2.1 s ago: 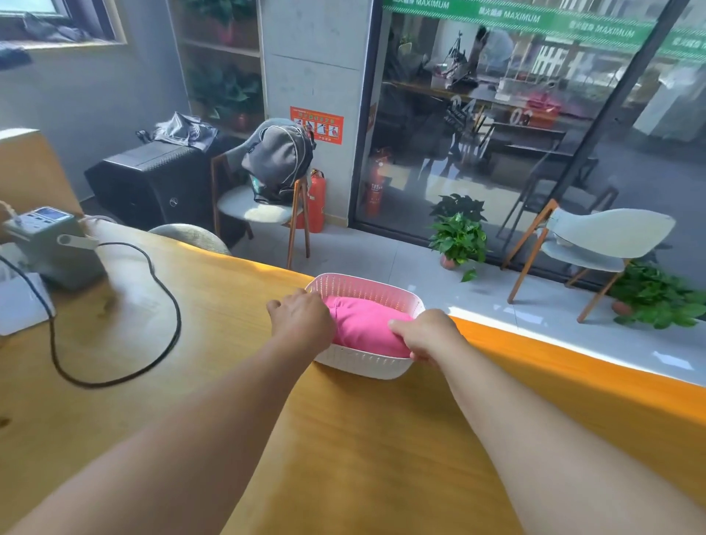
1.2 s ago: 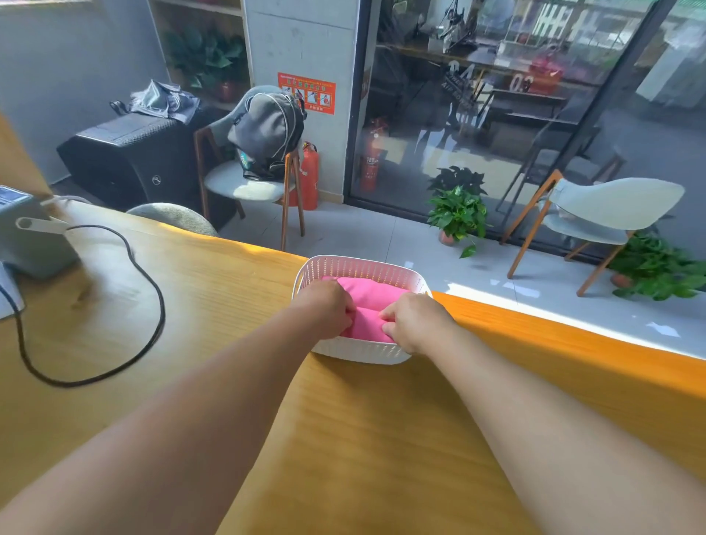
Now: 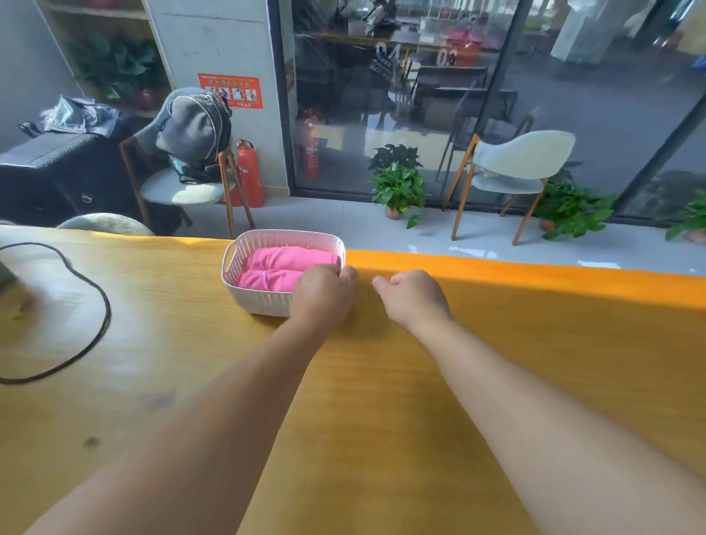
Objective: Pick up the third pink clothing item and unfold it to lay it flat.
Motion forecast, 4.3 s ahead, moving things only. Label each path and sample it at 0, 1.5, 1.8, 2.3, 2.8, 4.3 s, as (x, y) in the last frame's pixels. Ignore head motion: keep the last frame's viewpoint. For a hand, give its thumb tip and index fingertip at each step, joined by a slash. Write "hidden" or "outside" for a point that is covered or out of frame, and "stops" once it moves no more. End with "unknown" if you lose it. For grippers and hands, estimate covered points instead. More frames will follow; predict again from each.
pink garment with snap buttons: hidden outside outside outside outside (508, 368)
left hand: (344, 266)/(342, 293) outside outside outside outside (493, 258)/(521, 278)
right hand: (383, 279)/(398, 304) outside outside outside outside (504, 350)/(504, 349)

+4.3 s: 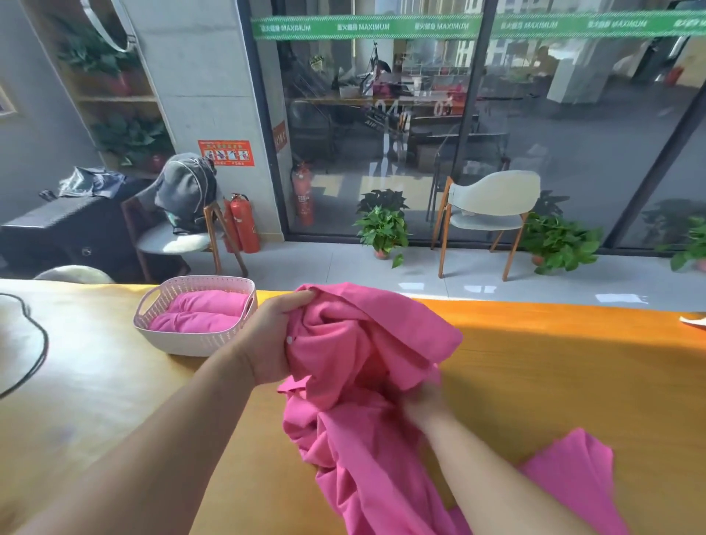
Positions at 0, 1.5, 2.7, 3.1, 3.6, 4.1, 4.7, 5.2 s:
pink garment with snap buttons: (359, 403) (442, 476) (437, 400) (436, 397) (453, 441) (458, 511) outside outside
left hand: (318, 296)/(341, 315) (371, 400)/(352, 405) (373, 349)/(347, 343) (402, 360)/(377, 332) (419, 385)/(400, 408) outside/(402, 517) outside outside
right hand: (384, 386)/(385, 385) (467, 407)/(495, 414) (594, 404)/(605, 392) (534, 371)/(552, 356) (447, 472)/(514, 502) outside outside outside

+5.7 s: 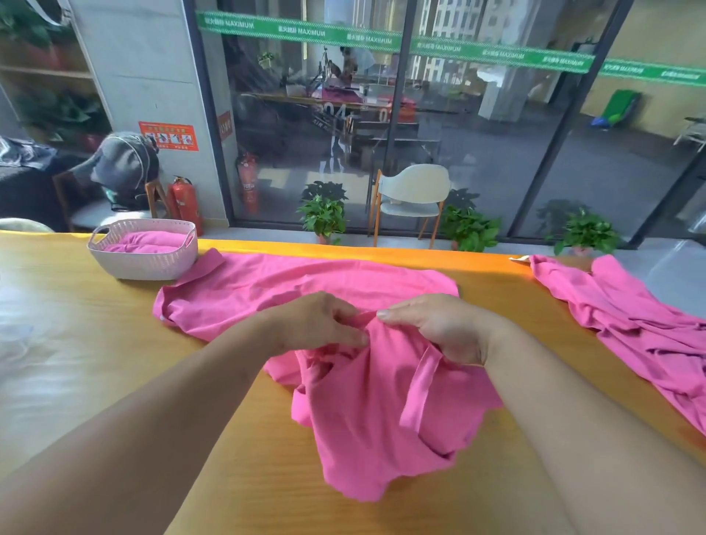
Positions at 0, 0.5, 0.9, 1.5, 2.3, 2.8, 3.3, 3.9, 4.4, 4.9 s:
pink garment with snap buttons: (359, 359) (345, 340) (357, 341) (347, 337) (337, 334) (344, 316) (362, 315) (350, 336) (344, 349) (347, 338)
left hand: (366, 343)/(367, 338) (339, 275)/(338, 284) (328, 379)/(301, 369) (326, 383)/(348, 383) (301, 323)/(275, 307) (317, 305)/(295, 286) (310, 345)/(311, 355) (266, 337)/(271, 340) (177, 391)/(172, 400) (264, 306)/(254, 293)
right hand: (380, 318)/(371, 319) (402, 333)/(391, 325) (430, 307)/(424, 310) (356, 362)/(377, 376) (375, 331)/(394, 318) (360, 313)/(372, 298) (339, 339)/(345, 345) (373, 311)/(368, 317) (387, 334)/(397, 327) (315, 314)/(327, 299)

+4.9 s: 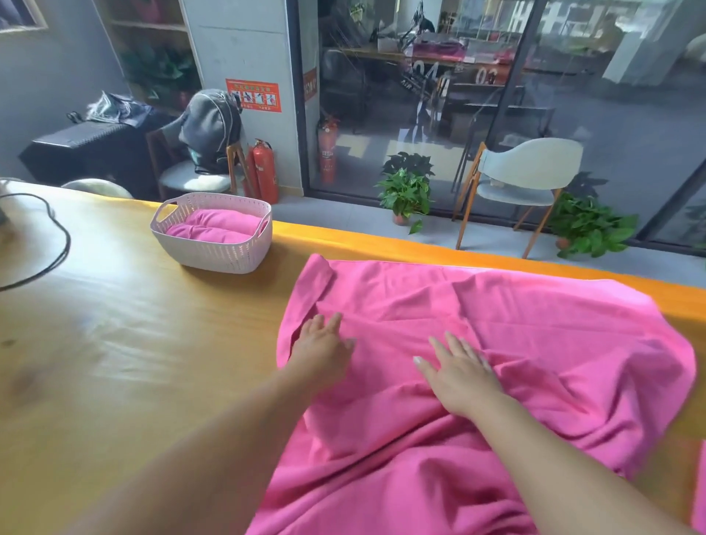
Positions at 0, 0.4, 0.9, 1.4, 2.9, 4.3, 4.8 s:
pink garment with snap buttons: (463, 403) (453, 368) (449, 347) (441, 339) (476, 340) outside outside
left hand: (349, 335)/(336, 310) (335, 279)/(313, 265) (366, 275)/(343, 255) (414, 279)/(390, 255) (562, 316)/(530, 284) outside (526, 383)/(571, 420)
right hand: (417, 356)/(431, 330) (491, 308)/(489, 315) (552, 329)/(585, 320) (443, 287)/(460, 268) (601, 295)/(612, 282) outside outside

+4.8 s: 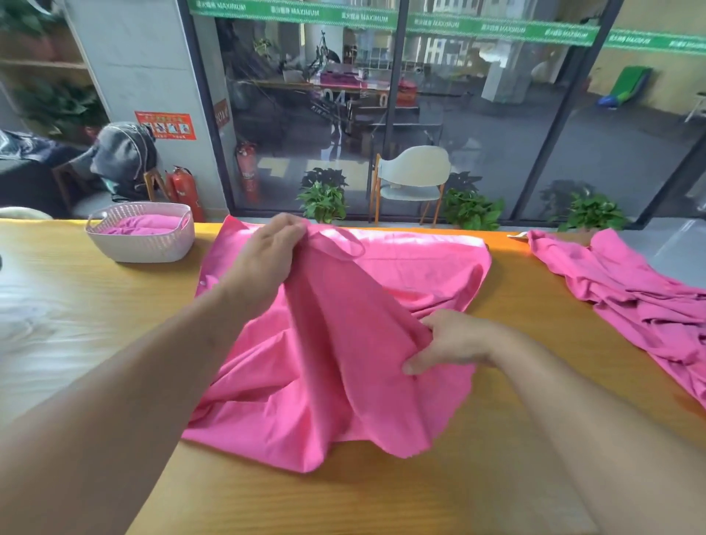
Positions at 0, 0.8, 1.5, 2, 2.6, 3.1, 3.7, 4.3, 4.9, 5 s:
pink garment with snap buttons: (331, 336) (319, 265) (336, 244) (331, 270) (342, 284) (338, 294) (325, 286) (315, 293) (353, 295) (358, 297)
left hand: (298, 231)/(311, 238) (211, 125)/(208, 135) (237, 191)/(237, 177) (250, 217)/(246, 209) (281, 258)/(268, 249) (326, 284)/(319, 286) (298, 325)/(285, 318) (319, 373)/(343, 322) (293, 361)/(310, 326) (298, 372)/(314, 331)
right hand: (403, 376)/(400, 354) (430, 186)/(429, 190) (372, 179)/(383, 180) (360, 222)/(362, 225) (390, 244)/(410, 238) (403, 285)/(420, 306) (373, 337)/(391, 336) (385, 347)/(386, 362) (524, 351)/(532, 357) (532, 355)/(536, 358)

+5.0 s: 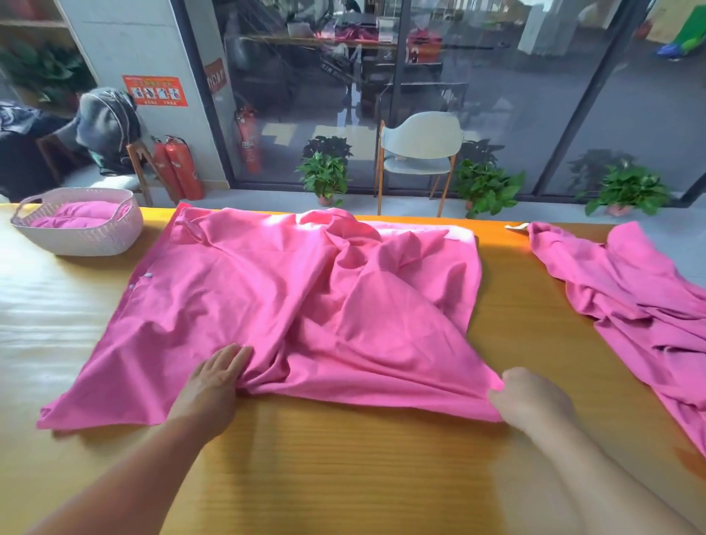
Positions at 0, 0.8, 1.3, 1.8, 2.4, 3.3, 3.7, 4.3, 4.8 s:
pink garment with snap buttons: (296, 311) (307, 318) (321, 319) (326, 309) (263, 288) (198, 304) (206, 306) (225, 287) (224, 264)
left hand: (220, 397)/(247, 346) (376, 400)/(372, 412) (414, 357)/(407, 346) (345, 317)/(348, 315) (112, 343)/(96, 356) (14, 385)/(46, 387) (13, 430)/(16, 445) (117, 281)/(125, 282) (177, 235)/(162, 228)
right hand: (499, 391)/(505, 394) (441, 423)/(443, 421) (450, 337)/(461, 342) (422, 303)/(423, 299) (177, 284)/(172, 288) (132, 283)/(130, 287) (120, 301)/(119, 296) (170, 235)/(167, 240) (181, 222)/(186, 220)

